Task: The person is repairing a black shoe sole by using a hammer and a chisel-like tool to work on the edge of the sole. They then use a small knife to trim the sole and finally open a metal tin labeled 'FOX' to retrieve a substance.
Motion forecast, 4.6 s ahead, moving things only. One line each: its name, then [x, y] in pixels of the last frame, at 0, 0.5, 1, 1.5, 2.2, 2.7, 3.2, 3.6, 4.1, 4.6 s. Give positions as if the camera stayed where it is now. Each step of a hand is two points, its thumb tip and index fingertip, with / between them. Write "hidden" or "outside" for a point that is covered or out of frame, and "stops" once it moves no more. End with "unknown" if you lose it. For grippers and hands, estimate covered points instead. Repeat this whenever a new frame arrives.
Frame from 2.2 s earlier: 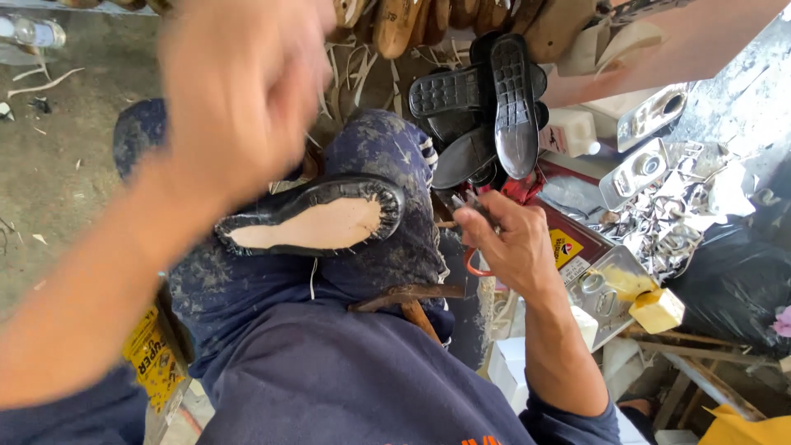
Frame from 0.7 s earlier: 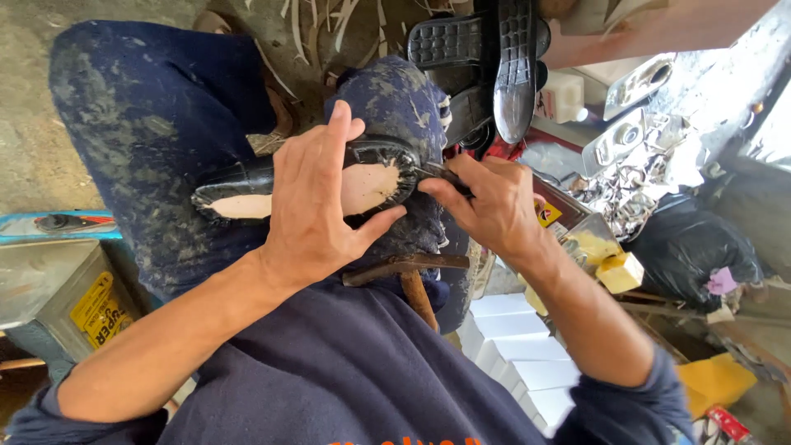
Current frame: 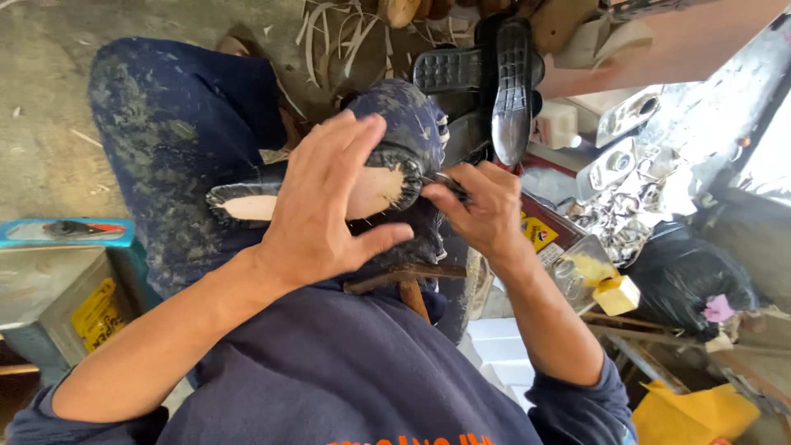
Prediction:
black shoe on a wooden last: [315, 192] [319, 189] [336, 186] [336, 186] [314, 190] [312, 199] [316, 196] [327, 192] [345, 203] [329, 194]
red-handled scissors: [460, 189] [490, 205] [494, 204] [501, 212] [501, 199] [537, 193] [469, 189] [483, 207] [511, 218] [500, 194]
left hand: [407, 221]/[378, 129] [428, 180]/[423, 177] [431, 144]/[445, 150] [414, 200]/[403, 109] [397, 208]/[398, 186] [390, 210]/[398, 194] [398, 224]/[386, 173] [430, 169]/[425, 169] outside [411, 218]/[376, 137]
right hand: [427, 193]/[445, 182] [467, 187]/[477, 205] [487, 180]/[488, 202] [469, 199]/[477, 217] [432, 193]/[469, 194] [422, 194]/[472, 192] [431, 193]/[454, 186] [462, 191]/[471, 208] [471, 196]/[478, 215] [438, 194]/[469, 193]

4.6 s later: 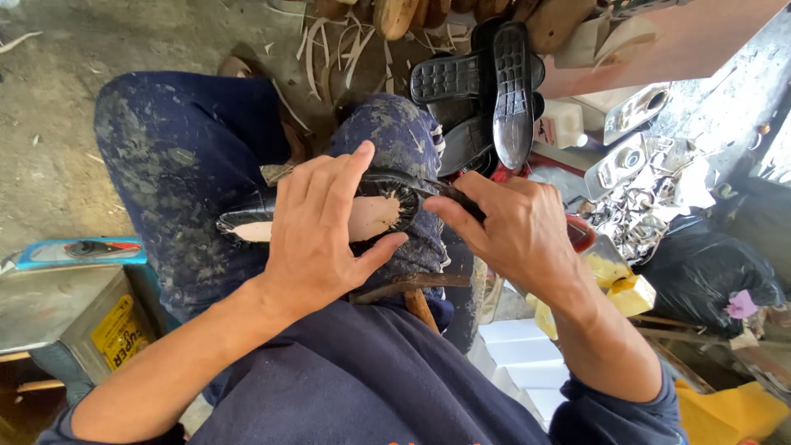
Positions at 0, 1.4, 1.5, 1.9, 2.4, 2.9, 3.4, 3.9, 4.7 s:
black shoe on a wooden last: [319, 210] [311, 202] [316, 203] [321, 201] [316, 206] [325, 219] [304, 184] [308, 170] [300, 180]
red-handled scissors: [488, 208] [470, 194] [477, 199] [479, 217] [448, 203] outside outside stops
black pincers: hidden hidden hidden hidden hidden outside outside [466, 294] [459, 294]
left hand: [406, 231]/[365, 151] [402, 211]/[396, 170] [406, 209]/[403, 176] [410, 206]/[411, 184] [407, 206]/[408, 183] [393, 261]/[404, 207] [382, 181]/[338, 114] [397, 155]/[391, 118] [401, 170]/[401, 126]
right hand: [432, 205]/[465, 202] [428, 196]/[458, 190] [431, 197]/[465, 195] [431, 196]/[464, 222] [433, 204]/[445, 195] outside outside [475, 292]/[420, 262] [468, 284]/[433, 280]

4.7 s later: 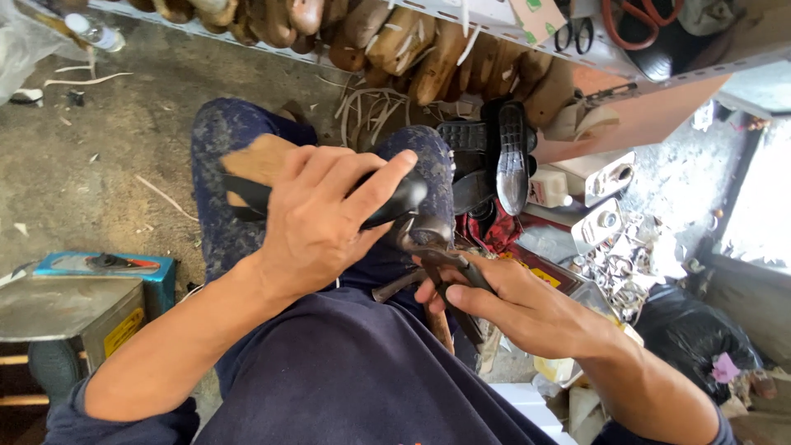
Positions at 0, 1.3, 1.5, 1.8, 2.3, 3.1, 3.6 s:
black shoe on a wooden last: [328, 192] [355, 185] [345, 176] [365, 187] [372, 191] [366, 190] [363, 271]
black pincers: [442, 266] outside [543, 11] stops
wooden-handled hammer: [426, 297] [426, 297] [426, 297] [418, 266] [485, 160] [471, 211] [429, 286]
left hand: [400, 201]/[405, 159] [396, 208]/[381, 132] [383, 190]/[362, 125] [390, 177]/[379, 127] [399, 182]/[394, 134] [381, 179]/[382, 134] [397, 309]/[409, 269]
right hand: [450, 287]/[421, 289] [530, 25]/outside [511, 188]/[512, 161] [421, 293]/[446, 303] [472, 225]/[471, 212] [456, 224]/[452, 236] [417, 294]/[445, 301]

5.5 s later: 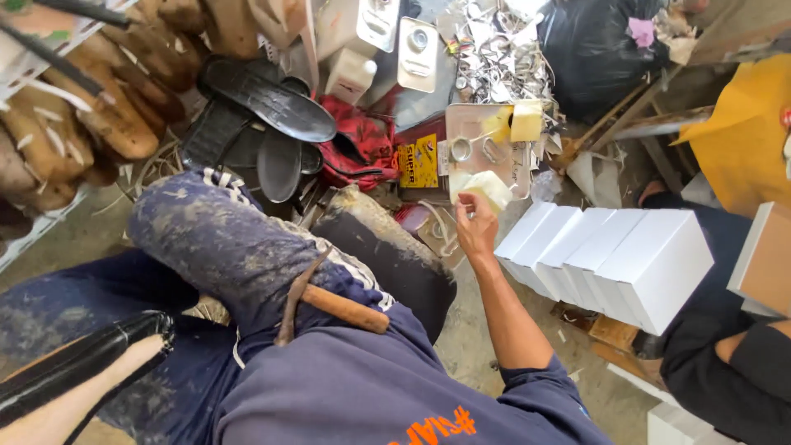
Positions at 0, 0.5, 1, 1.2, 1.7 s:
black shoe on a wooden last: hidden hidden [86, 436] [147, 394] [207, 310]
right hand: [456, 203]/[457, 196] [452, 156]/[453, 147] [396, 132]/[400, 111] [377, 130]/[374, 114] [362, 156]/[359, 142]

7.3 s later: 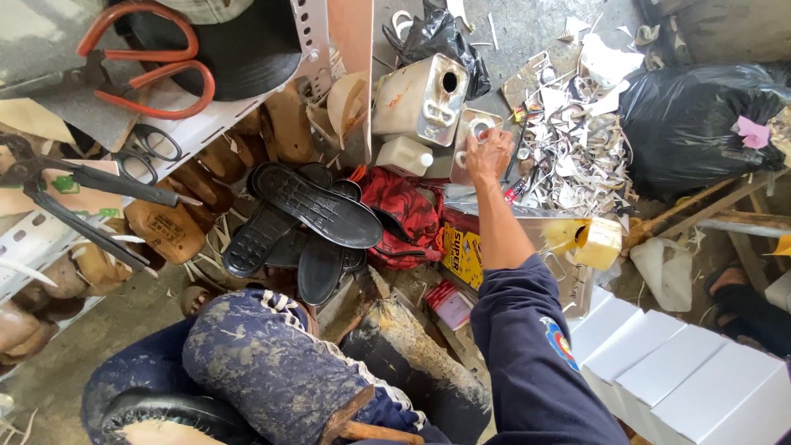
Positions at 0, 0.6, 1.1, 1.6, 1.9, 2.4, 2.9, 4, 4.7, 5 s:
metal FOX glue tin: [478, 146] [480, 141] [503, 172] [388, 285] [327, 269] [337, 264] [323, 235] [365, 236] [351, 226] [349, 227]
white round tin cap: [483, 129] [480, 133] [497, 164] [407, 307] [331, 326] [355, 383] [436, 228] [462, 305] [469, 318] [467, 325]
right hand: [470, 136]/[482, 138] [450, 170]/[482, 165] [515, 233]/[550, 181] [415, 369]/[431, 313] [322, 378]/[336, 332] [320, 413]/[384, 381] [414, 241]/[467, 243] [552, 279]/[491, 235] [553, 325]/[523, 287] [558, 331]/[525, 294]

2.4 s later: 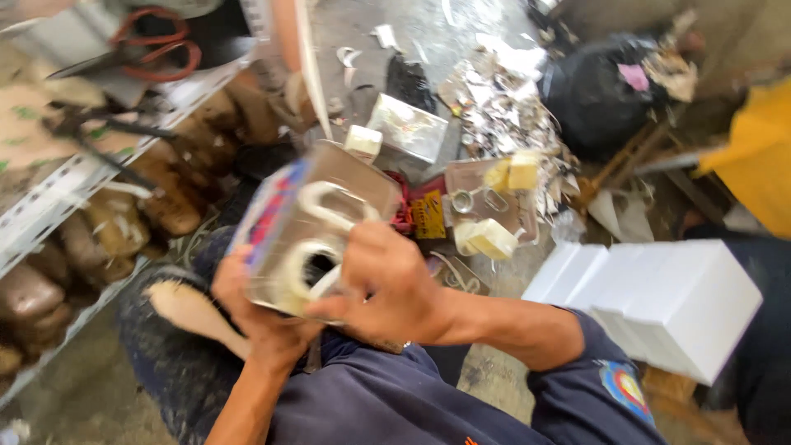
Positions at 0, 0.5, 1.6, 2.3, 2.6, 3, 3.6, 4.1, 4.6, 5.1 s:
metal FOX glue tin: [315, 232] [304, 220] [328, 196] [312, 177] [310, 176] [306, 172] [305, 170] [307, 168] [309, 175] [308, 177]
white round tin cap: [331, 290] [363, 163] [407, 237] [408, 237] [406, 240] [404, 243] [404, 240] [403, 232] stops
left hand: [331, 297]/[239, 264] [328, 276]/[226, 252] [256, 219]/[298, 214] [234, 192]/[267, 160] [228, 189]/[263, 155] [216, 185]/[252, 147] [209, 181]/[247, 144] [206, 185]/[246, 148] [201, 188]/[243, 153] [207, 190]/[247, 157]
right hand: [308, 310]/[354, 291] [350, 174]/[385, 170] [448, 187]/[410, 176] [438, 197]/[417, 181] [439, 197]/[417, 182] [443, 199]/[420, 184] [444, 194]/[419, 180] [449, 205]/[435, 186] [370, 333]/[365, 323] [341, 316]/[346, 301]

